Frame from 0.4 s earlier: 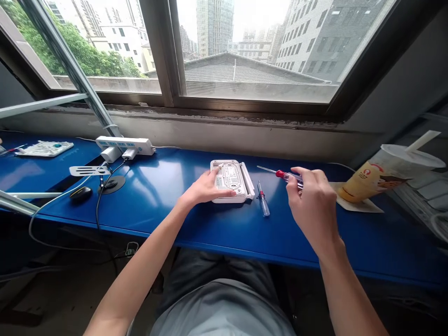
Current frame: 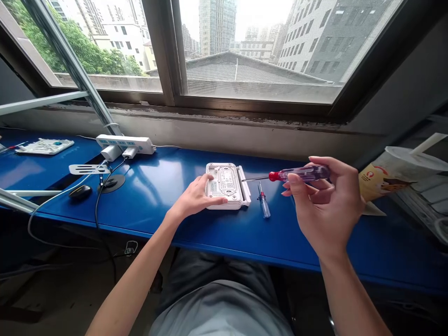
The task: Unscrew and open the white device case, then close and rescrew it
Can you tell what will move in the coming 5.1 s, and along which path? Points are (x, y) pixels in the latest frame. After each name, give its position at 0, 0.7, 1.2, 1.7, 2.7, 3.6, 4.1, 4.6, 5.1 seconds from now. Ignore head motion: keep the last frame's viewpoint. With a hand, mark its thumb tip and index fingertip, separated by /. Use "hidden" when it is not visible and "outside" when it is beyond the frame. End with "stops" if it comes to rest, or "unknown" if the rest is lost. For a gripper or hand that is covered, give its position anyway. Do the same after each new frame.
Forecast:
larger screwdriver with red and purple handle: (288, 175) (263, 182) (240, 199) (242, 196) (243, 201) stops
left hand: (227, 200)/(214, 180) (210, 172)/(210, 179) (213, 163)/(198, 154) (226, 189)/(210, 170) (227, 184)/(201, 160) (221, 179)/(208, 165) unknown
right hand: (284, 178)/(308, 159) (262, 183)/(272, 162) (245, 202)/(235, 191) (251, 199)/(240, 190) (246, 211)/(236, 197) (248, 211)/(240, 198) (246, 209)/(238, 197) (251, 208)/(241, 196) (251, 210)/(240, 198)

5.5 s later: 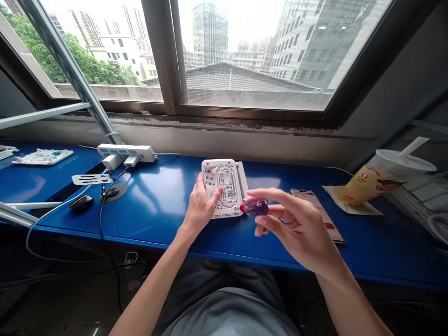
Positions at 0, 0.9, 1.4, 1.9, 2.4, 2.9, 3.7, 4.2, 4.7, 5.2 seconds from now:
white router case: (223, 188) (223, 189) (222, 189) (222, 189) (222, 189) (223, 189) (224, 190) (220, 197) (221, 198) (217, 195)
larger screwdriver with red and purple handle: (252, 207) (254, 205) (252, 205) (254, 200) (254, 205) (256, 208) (264, 201) (274, 193) (266, 195) (270, 198)
left hand: (223, 186)/(207, 170) (222, 186)/(204, 170) (221, 186)/(204, 170) (221, 185)/(205, 171) (221, 186)/(205, 171) (222, 186)/(205, 171) (226, 190)/(206, 170) (220, 193)/(205, 176) (225, 195)/(217, 185) (220, 205)/(221, 191)
right hand: (255, 216)/(247, 199) (251, 213)/(248, 199) (250, 212)/(245, 197) (252, 208)/(245, 192) (257, 210)/(252, 199) (255, 214)/(252, 196) (266, 206)/(265, 189) (274, 196)/(269, 184) (265, 192)/(263, 184) (269, 194)/(266, 186)

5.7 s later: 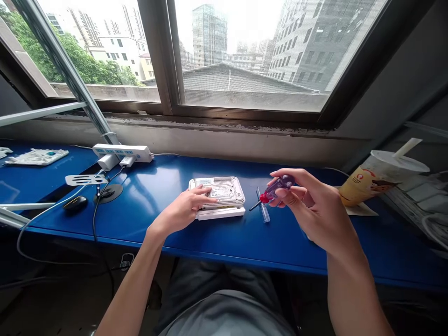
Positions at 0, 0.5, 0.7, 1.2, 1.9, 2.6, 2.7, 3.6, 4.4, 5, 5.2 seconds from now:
larger screwdriver with red and purple handle: (272, 192) (271, 183) (269, 183) (263, 186) (261, 184) (250, 180) (253, 185) (259, 208) (258, 202) stops
left hand: (196, 208)/(218, 202) (213, 196)/(197, 176) (214, 200)/(201, 177) (207, 190)/(190, 173) (203, 181)/(195, 191) (204, 180)/(194, 188) (205, 178)/(194, 185) (207, 181)/(195, 172) stops
right hand: (272, 190)/(270, 177) (275, 183)/(274, 170) (272, 182)/(272, 170) (264, 187)/(262, 171) (261, 184)/(261, 168) (249, 177)/(246, 171) (253, 185)/(249, 177) (258, 217)/(254, 200) (265, 211)/(253, 198) (269, 211)/(255, 201) (262, 213)/(257, 200)

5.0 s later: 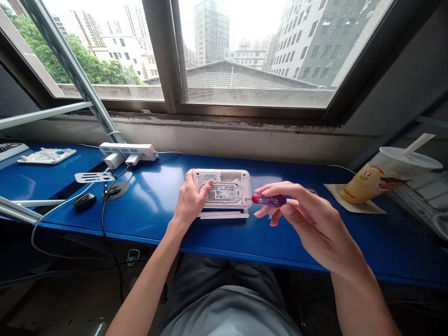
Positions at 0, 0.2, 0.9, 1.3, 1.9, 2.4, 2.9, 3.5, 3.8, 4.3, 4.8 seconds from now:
right hand: (276, 207)/(262, 197) (269, 209)/(264, 197) (270, 207)/(260, 196) (276, 206)/(263, 198) (274, 207)/(264, 197) (270, 211)/(263, 199) (276, 205)/(265, 196) (274, 206)/(267, 192) (265, 213)/(261, 196) (268, 211)/(261, 198) (271, 203)/(268, 192)

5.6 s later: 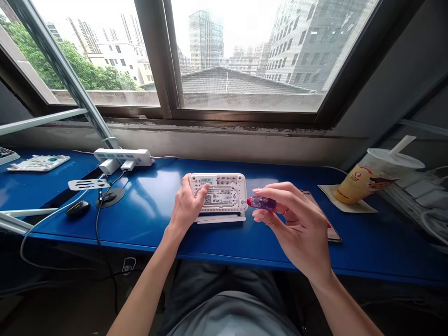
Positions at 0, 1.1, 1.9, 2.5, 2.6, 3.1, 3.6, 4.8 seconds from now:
white router case: (218, 197) (217, 197) (216, 203) (212, 203) (212, 203) (213, 203) (209, 202) (217, 202)
larger screwdriver with red and purple handle: (259, 203) (272, 197) (282, 191) (295, 189) (291, 191) (277, 194) (286, 191) (251, 190)
tiny dark screw: hidden hidden (248, 198) (251, 204) (252, 205) (254, 210) stops
left hand: (208, 182)/(196, 174) (208, 183)/(195, 175) (202, 187)/(195, 180) (256, 204)/(253, 207) (255, 205)/(254, 211) (249, 204)/(241, 190) (225, 219)/(240, 208) (209, 184)/(197, 186)
right hand: (253, 209)/(254, 195) (272, 200)/(275, 188) (282, 195)/(291, 177) (298, 187)/(305, 171) (291, 187)/(297, 173) (275, 189)/(278, 177) (287, 185)/(294, 172) (252, 185)/(248, 172)

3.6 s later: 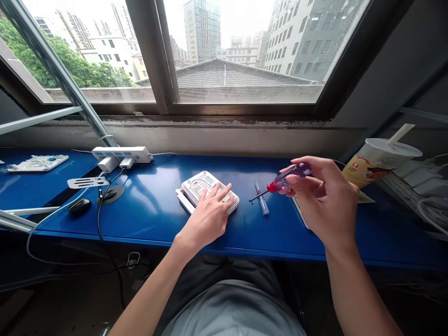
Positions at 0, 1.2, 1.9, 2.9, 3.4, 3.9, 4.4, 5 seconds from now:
white router case: (207, 196) (216, 196) (218, 194) (216, 190) stops
larger screwdriver with red and purple handle: (281, 182) (246, 183) (240, 188) (252, 204) (251, 202) (247, 201) (249, 202) (281, 185)
left hand: (224, 212)/(238, 201) (208, 179)/(196, 182) (211, 186)/(191, 174) (216, 188)/(198, 183) stops
right hand: (282, 177)/(290, 163) (247, 177)/(244, 165) (235, 189)/(233, 174) (247, 213)/(246, 201) (254, 207)/(248, 195) (247, 208)/(243, 193) (249, 212)/(244, 197) (287, 200)/(281, 195)

